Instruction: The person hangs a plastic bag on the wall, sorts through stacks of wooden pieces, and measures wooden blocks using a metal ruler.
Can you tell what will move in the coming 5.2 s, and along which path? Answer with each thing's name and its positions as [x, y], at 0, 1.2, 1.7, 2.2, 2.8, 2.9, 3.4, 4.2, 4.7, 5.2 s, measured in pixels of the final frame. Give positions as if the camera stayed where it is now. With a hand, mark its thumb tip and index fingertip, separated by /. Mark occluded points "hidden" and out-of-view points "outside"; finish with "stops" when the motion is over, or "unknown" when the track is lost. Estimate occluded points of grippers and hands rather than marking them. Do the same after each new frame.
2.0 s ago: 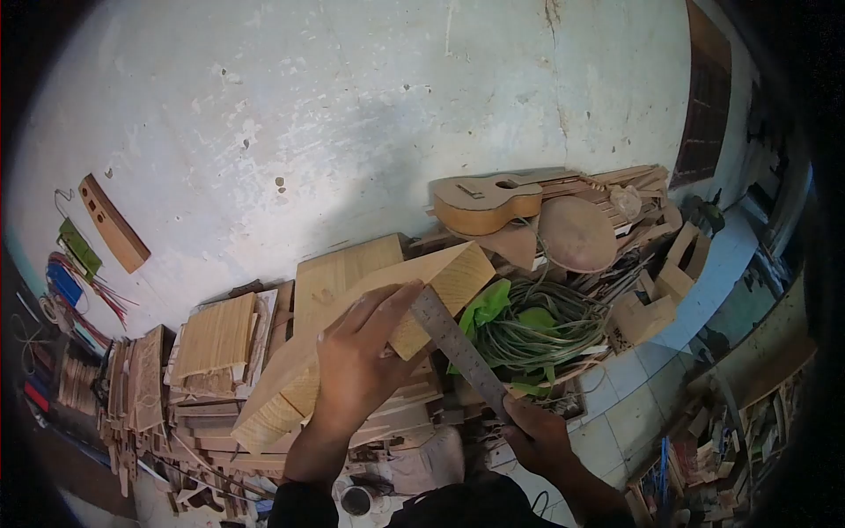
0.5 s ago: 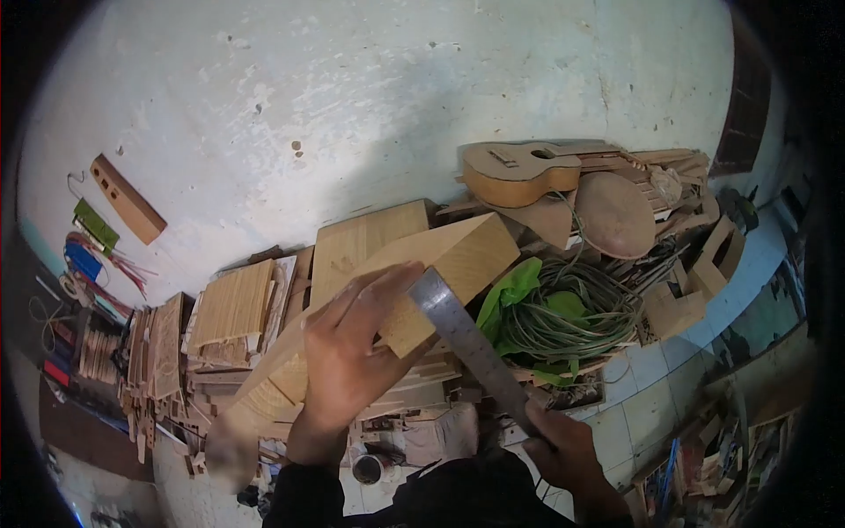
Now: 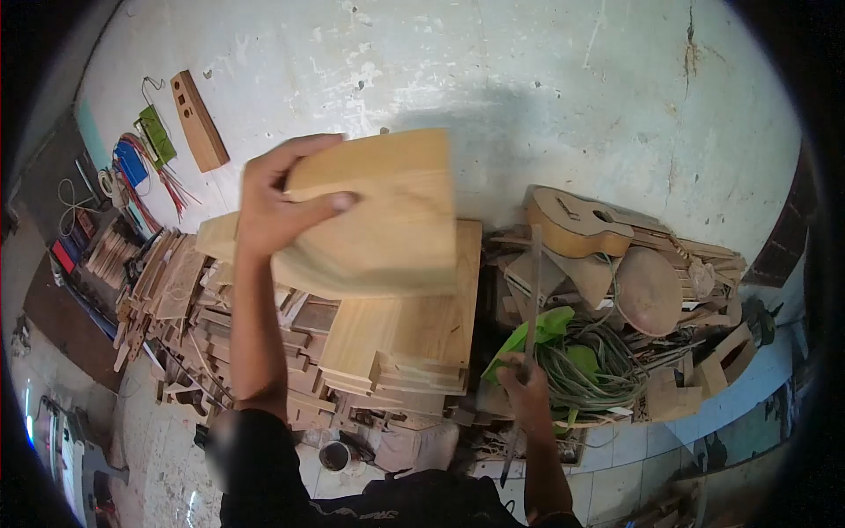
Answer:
metal ruler: [529, 350] [402, 224] [385, 223] [456, 329] [416, 358] [418, 364] [427, 384] [444, 371] [518, 296] [517, 257]
notched wooden slab marked 43: [357, 218] [303, 305] [290, 289] [313, 292] [321, 289] [324, 291] [344, 296] [353, 288] [367, 264] [377, 267]
left hand: [352, 203]/[337, 146] [205, 363]/[208, 335] [281, 337]/[248, 291] [347, 301]/[337, 250] [351, 302]/[343, 259] [353, 308]/[346, 265] [357, 323]/[355, 277] [356, 311]/[351, 268] [353, 270]/[320, 242] [338, 270]/[306, 240]
right hand: [498, 369]/[506, 347] [411, 271]/[424, 217] [393, 266]/[407, 215] [471, 393]/[471, 340] [423, 428]/[426, 370] [423, 434]/[428, 377] [427, 447]/[434, 394] [449, 428]/[463, 379] [497, 294]/[507, 286] [494, 274]/[498, 259]

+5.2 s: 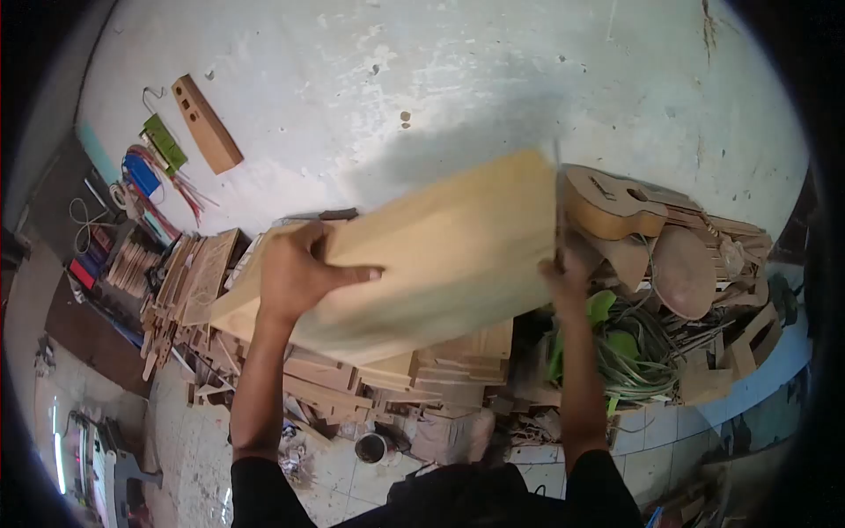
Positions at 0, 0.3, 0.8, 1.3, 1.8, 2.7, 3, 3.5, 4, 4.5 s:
metal ruler: [560, 244] [692, 127] [522, 144] [529, 221] [504, 421] outside outside outside [630, 436] [522, 504]
notched wooden slab marked 43: [416, 264] [473, 189] [430, 243] [353, 322] [453, 459] outside outside outside [491, 459] [414, 427]
left hand: [376, 273]/[336, 241] [366, 256]/[333, 225] [385, 299]/[368, 273] [308, 377]/[242, 285] [445, 495]/[415, 443] outside outside outside [381, 481]/[327, 440] [347, 521]/[292, 483]
right hand: [537, 263]/[540, 246] [639, 191]/[651, 150] [528, 252]/[561, 157] [506, 358]/[582, 246] [502, 480]/[584, 423] outside outside outside [621, 444]/[606, 430] [560, 349]/[536, 352]

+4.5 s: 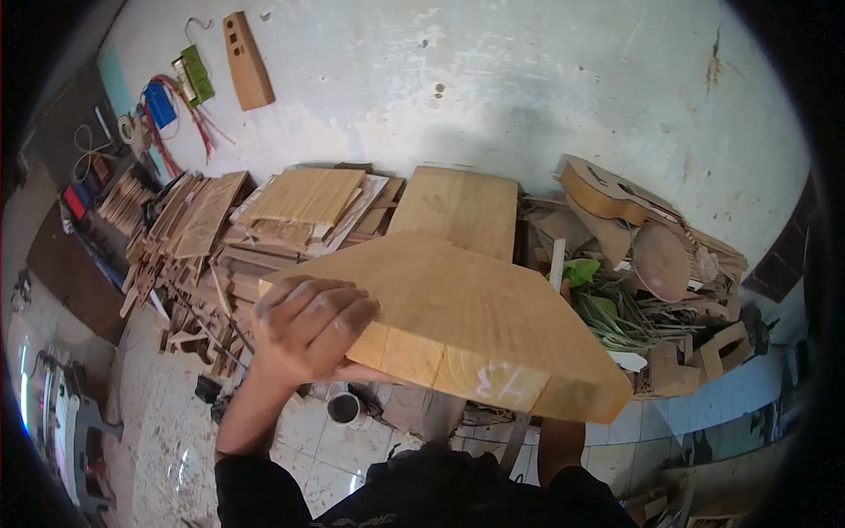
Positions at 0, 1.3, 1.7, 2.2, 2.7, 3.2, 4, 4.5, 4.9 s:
metal ruler: [518, 438] [553, 336] [520, 433] [526, 452] [599, 463] [604, 471] [524, 420] [509, 300] [509, 307]
notched wooden slab marked 43: [442, 317] [467, 348] [448, 420] [502, 449] [489, 431] [501, 421] [487, 409] stops
plain notched wooden slab: [456, 215] [456, 215] [456, 215] [456, 215] [456, 215] [456, 215] [456, 215] [420, 226] [436, 234]
left hand: [404, 368]/[362, 307] [398, 348]/[407, 348] [371, 401]/[396, 396] [465, 438]/[469, 443] [500, 430]/[491, 438] [497, 411]/[488, 421] [394, 352]/[390, 351] [381, 278]/[372, 280] [371, 294]/[366, 293]
right hand: [557, 286]/[535, 289] [521, 352]/[530, 341] [517, 443]/[514, 421] [516, 466]/[514, 448] [589, 469]/[593, 459] [597, 479]/[601, 477] [520, 429]/[530, 430] [494, 279]/[511, 288] [491, 299]/[502, 311]

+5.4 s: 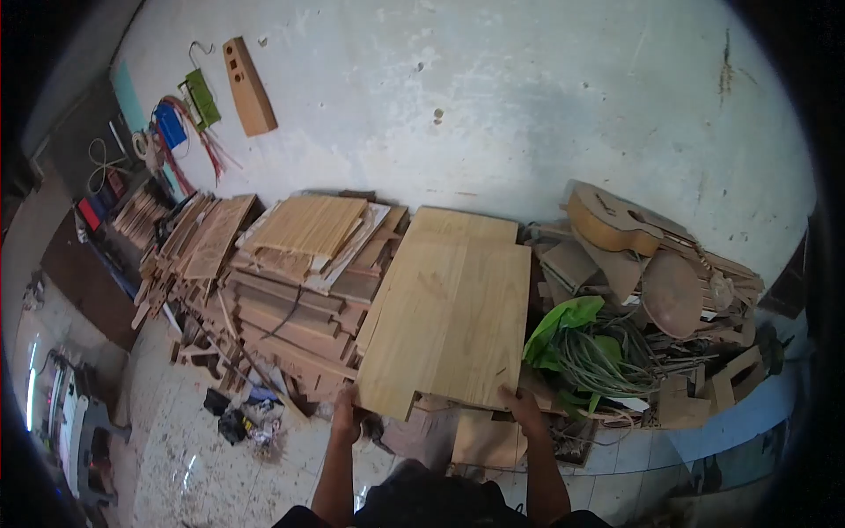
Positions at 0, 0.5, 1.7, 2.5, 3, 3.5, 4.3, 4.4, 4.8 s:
metal ruler: [516, 389] [507, 364] [400, 308] [376, 305] [370, 307] [373, 309] [401, 308] [420, 284] [482, 289]
plain notched wooden slab: [449, 323] [457, 310] [406, 258] [399, 269] [393, 274] [396, 276] [414, 272] [423, 281] [462, 305]
left hand: [355, 389]/[359, 384] [349, 375]/[361, 372] [339, 319]/[308, 275] [325, 315]/[296, 273] [323, 315]/[290, 276] [327, 310]/[289, 275] [345, 328]/[311, 277] [358, 335]/[329, 276] [437, 371]/[430, 317]
right hand: [500, 389]/[503, 394] [477, 369]/[487, 364] [386, 316]/[429, 312] [357, 313]/[405, 316] [356, 315]/[403, 315] [355, 318]/[402, 319] [374, 328]/[419, 310] [386, 319]/[428, 305] [456, 310]/[466, 311]

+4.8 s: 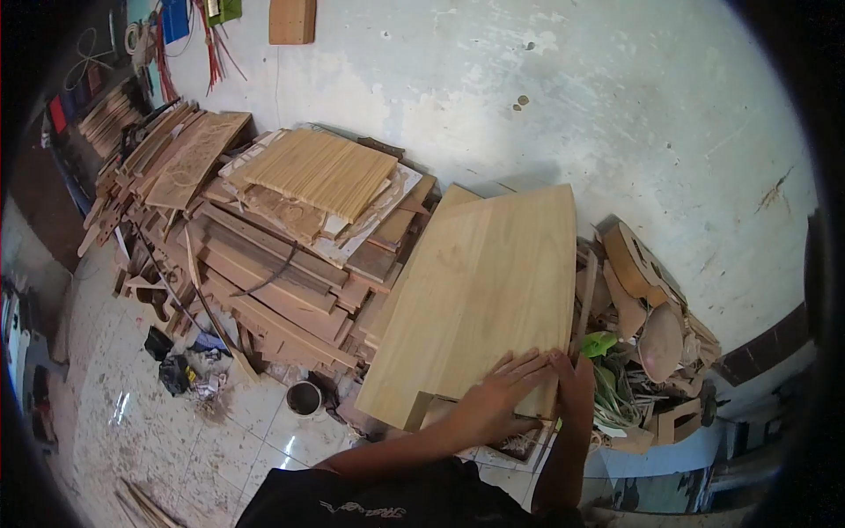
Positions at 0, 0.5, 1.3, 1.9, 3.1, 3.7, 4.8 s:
metal ruler: [580, 337] [535, 407] [469, 342] [598, 334] [554, 439] stops
plain notched wooden slab: [482, 306] [475, 332] [514, 253] [553, 302] [556, 374] [562, 374] [563, 371]
left hand: [532, 417]/[539, 362] [377, 365]/[364, 380] [461, 201]/[417, 150] [411, 313]/[390, 259] [544, 400]/[568, 359] stops
right hand: [554, 353]/[550, 350] [517, 399]/[517, 395] [446, 347]/[438, 355] [605, 347]/[627, 319] [534, 481]/[564, 431] [533, 475]/[561, 431] [534, 471]/[563, 426]

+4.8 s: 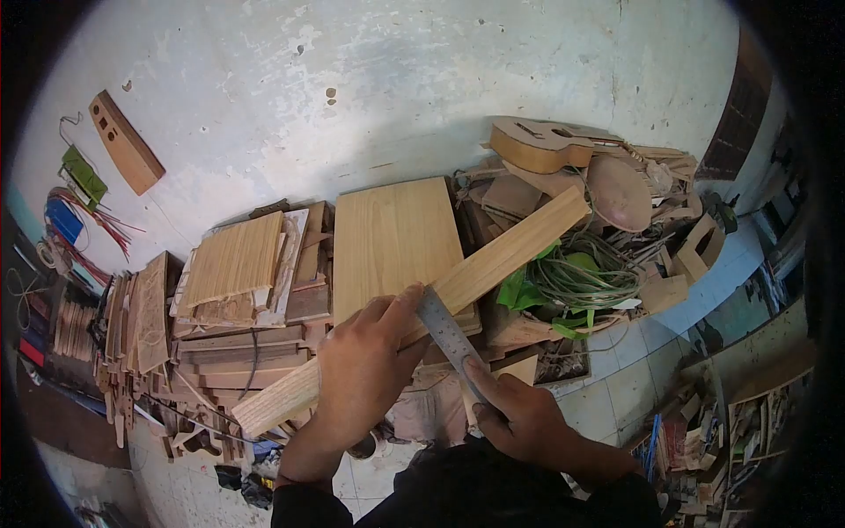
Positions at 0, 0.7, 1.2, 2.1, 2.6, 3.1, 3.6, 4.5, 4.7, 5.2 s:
metal ruler: [477, 374] [505, 375] [570, 213] [565, 226] [548, 61] [528, 135] [540, 202] [631, 377] [630, 413] [611, 434]
plain notched wooden slab: [422, 310] [421, 304] [417, 315] [406, 282] [421, 176] [424, 221] [534, 245] [606, 296] [618, 336] [625, 336]
left hand: [427, 347]/[413, 293] [423, 344]/[407, 292] [419, 349]/[394, 310] [345, 342]/[287, 316] [374, 278]/[339, 264] [373, 295]/[339, 278] [540, 291]/[496, 164] [581, 333]/[574, 269] [597, 373]/[599, 322] [586, 385]/[608, 335]
right hand: [484, 415]/[475, 360] [506, 376]/[515, 322] [551, 229]/[558, 216] [544, 239]/[539, 218] [513, 130]/[542, 75] [503, 219]/[536, 159] [521, 287]/[558, 189] [622, 379]/[640, 328] [612, 409]/[636, 363] [588, 429]/[616, 386]

